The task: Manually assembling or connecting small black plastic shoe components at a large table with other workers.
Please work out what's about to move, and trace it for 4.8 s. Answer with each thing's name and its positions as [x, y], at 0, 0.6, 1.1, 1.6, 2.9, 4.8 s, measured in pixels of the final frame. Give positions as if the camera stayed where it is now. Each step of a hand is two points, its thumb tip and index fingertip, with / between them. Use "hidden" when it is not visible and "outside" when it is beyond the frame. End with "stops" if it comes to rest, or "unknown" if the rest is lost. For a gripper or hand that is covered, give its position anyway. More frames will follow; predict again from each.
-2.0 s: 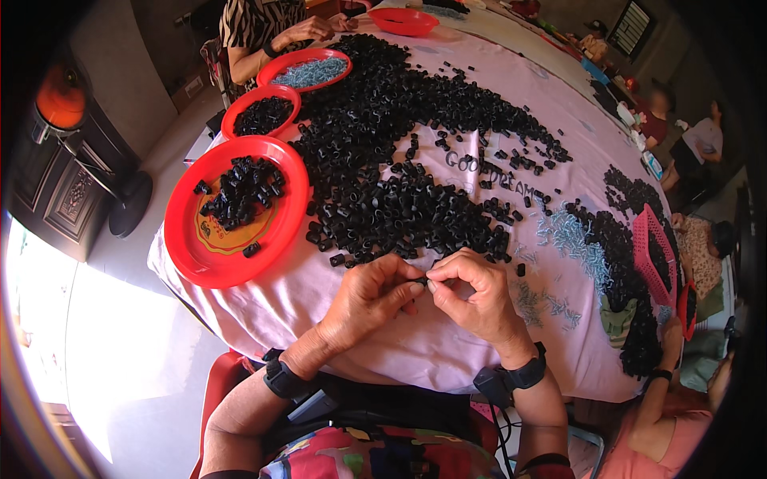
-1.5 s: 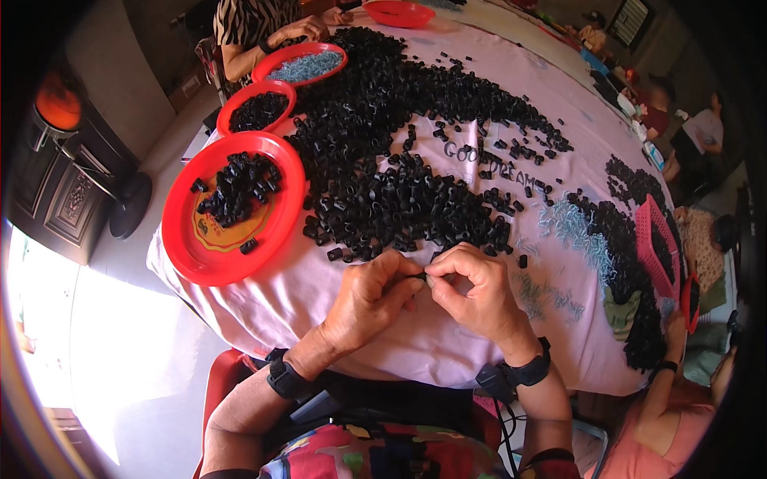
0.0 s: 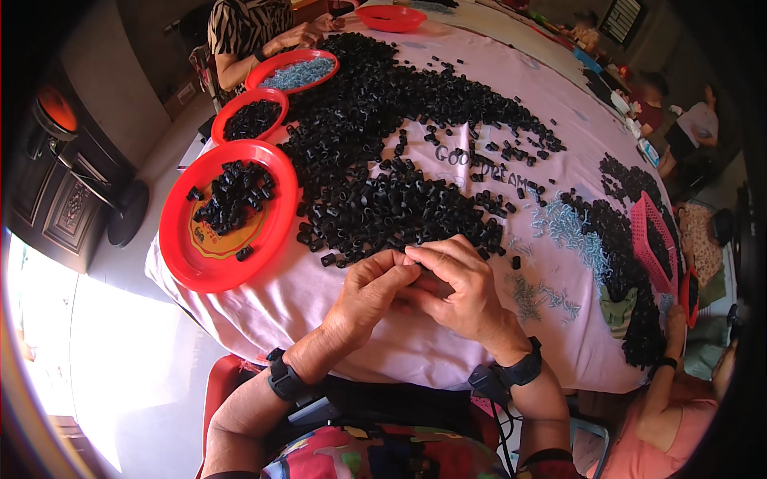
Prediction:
black plastic cord lock: [417, 266] [422, 270] [427, 267] [423, 271] hidden [242, 236]
left hand: [410, 265]/[419, 271] [412, 272]/[425, 284] [406, 259]/[424, 271] [413, 272]/[427, 280] [233, 190]/[252, 185] [390, 284]/[405, 263]
right hand: [410, 290]/[411, 248] [423, 284]/[419, 250] [424, 277]/[424, 245] [418, 286]/[417, 248] [421, 272]/[418, 255] [475, 291]/[474, 279]

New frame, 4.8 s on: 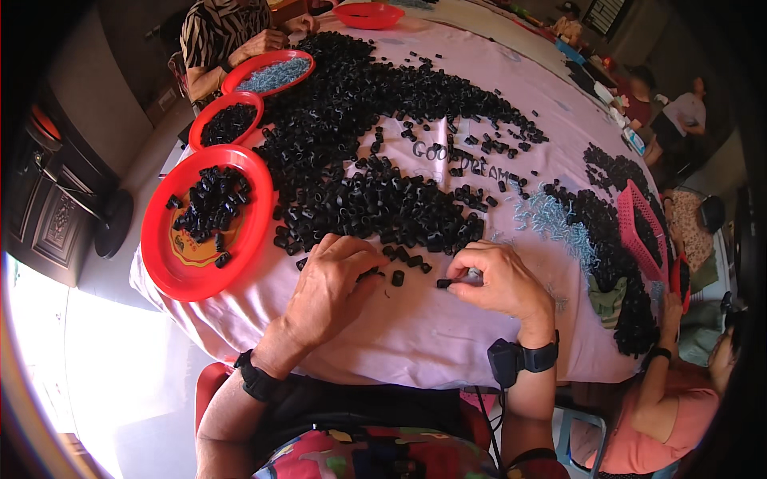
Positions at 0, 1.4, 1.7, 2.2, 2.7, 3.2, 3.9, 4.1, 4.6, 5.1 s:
black plastic cord lock shell: [372, 273] [384, 257] [382, 258] [389, 263] [392, 265] [362, 249] [381, 265] [388, 271] stops
small black plastic plunger: hidden hidden hidden hidden hidden [467, 249] [424, 257] [399, 267] [397, 268] [396, 275]
left hand: [370, 285]/[384, 263] [368, 248]/[388, 243] [368, 250]/[387, 247] [377, 259]/[393, 254] [379, 264]/[398, 259] [348, 251]/[361, 241] [371, 268]/[384, 258] [380, 273]/[390, 263] [383, 274]/[389, 264] [386, 280]/[389, 271]
right hand: [458, 288]/[457, 275] [411, 260]/[397, 247] [402, 262]/[387, 246] [405, 262]/[390, 245] [406, 266]/[392, 251] [446, 244]/[441, 235] [425, 262]/[428, 252] [406, 270]/[407, 258] [407, 271]/[398, 259] [404, 277]/[403, 267]

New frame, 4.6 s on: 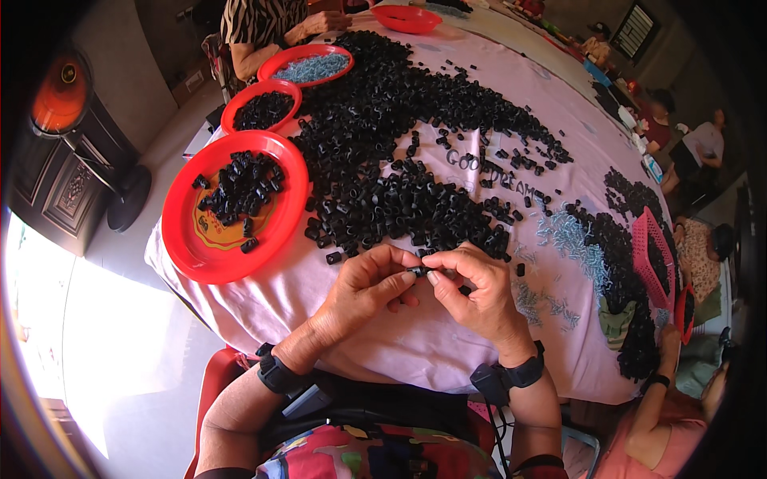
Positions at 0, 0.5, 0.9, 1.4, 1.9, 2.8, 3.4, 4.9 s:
black plastic cord lock shell: [416, 272] [417, 278] [417, 280] [419, 268] [424, 268] [428, 273] [432, 273] hidden
left hand: [411, 275]/[416, 266] [412, 281]/[416, 273] [410, 285]/[412, 277] [413, 274]/[414, 266] [419, 264]/[422, 268] [414, 266]/[428, 274] [414, 264]/[434, 280] [231, 181]/[261, 173]
right hand: [434, 274]/[428, 262] [431, 280]/[431, 270] [429, 282]/[431, 275] [432, 269]/[428, 259] [431, 280]/[422, 249] [422, 284]/[422, 250] [426, 280]/[428, 252] [448, 255]/[448, 248]

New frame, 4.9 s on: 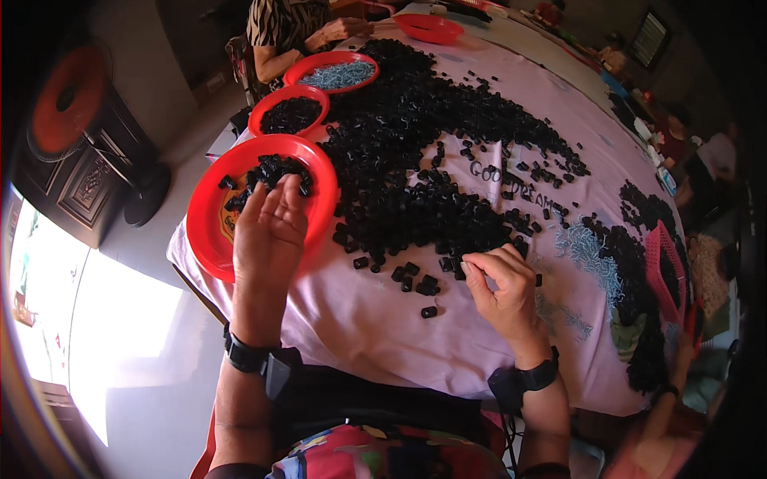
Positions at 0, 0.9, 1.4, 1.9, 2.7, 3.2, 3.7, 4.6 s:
tiny light blue spring: hidden hidden hidden hidden [525, 282] [476, 281] [455, 278] [463, 272]
left hand: [261, 185]/[290, 178] [430, 298]/[439, 280] [425, 296]/[436, 281] [417, 293]/[428, 278] [427, 291]/[437, 279] [434, 292]/[441, 277] [443, 287]/[443, 276] [419, 290]/[431, 274]
right hand: [470, 264]/[471, 258] [517, 271]/[517, 271] [525, 268]/[526, 265] [527, 296]/[530, 289] [529, 289]/[526, 282] [487, 282]/[484, 273] [462, 280]/[457, 273] [471, 275]/[469, 272]

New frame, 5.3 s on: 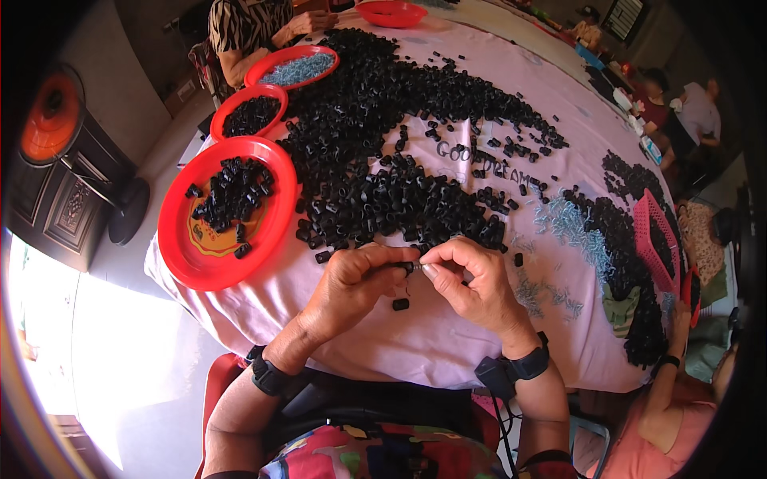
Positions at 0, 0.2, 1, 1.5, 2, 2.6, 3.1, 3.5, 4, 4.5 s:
black plastic cord lock shell: [406, 267] [412, 269] [390, 251] [401, 261] [408, 263] [410, 268] [411, 270] [413, 271] [411, 275] [414, 268]
small black plastic plunger: hidden hidden [404, 275] [421, 261] [417, 263] [416, 268] [417, 270] [417, 270] [416, 273] hidden
left hand: [401, 276]/[412, 255] [403, 274]/[416, 258] [383, 255]/[392, 242] [396, 266]/[402, 253] [403, 269]/[406, 258] [405, 273]/[407, 265] stops
right hand: [428, 268]/[428, 264] [427, 268]/[426, 263] [416, 278]/[413, 266] [425, 270]/[422, 254] [422, 271]/[416, 254] [427, 270]/[416, 256] [425, 270]/[419, 261] stops

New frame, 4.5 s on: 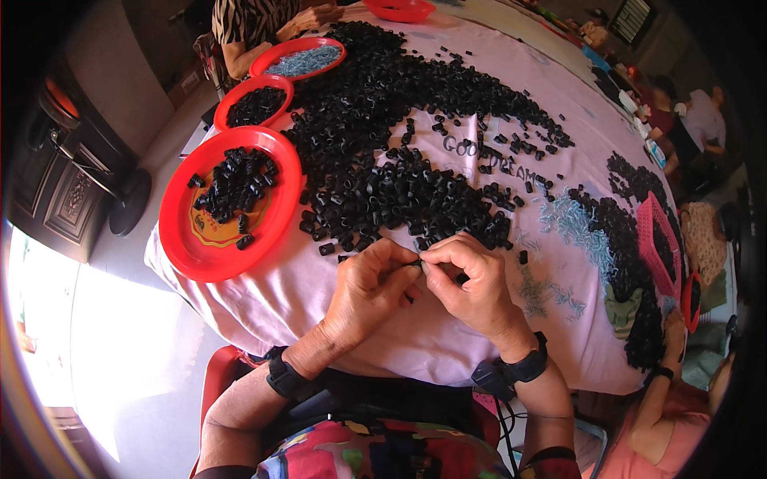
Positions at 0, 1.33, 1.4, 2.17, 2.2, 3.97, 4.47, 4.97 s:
black plastic cord lock shell: [418, 262] [428, 264] [428, 265] [426, 265] [426, 266] [421, 262] [422, 270] [335, 239]
left hand: [412, 269]/[413, 263] [417, 261]/[428, 267] [418, 266]/[429, 273] [421, 269]/[430, 273] [422, 270]/[429, 273] [422, 271]/[418, 279] [411, 258]/[419, 276] [257, 179]/[281, 178]
right hand: [428, 266]/[429, 259] [420, 276]/[421, 240] [421, 278]/[420, 244] [418, 282]/[416, 244] [418, 282]/[417, 244] [419, 285]/[420, 245] [420, 280]/[421, 248] [420, 281]/[421, 266]

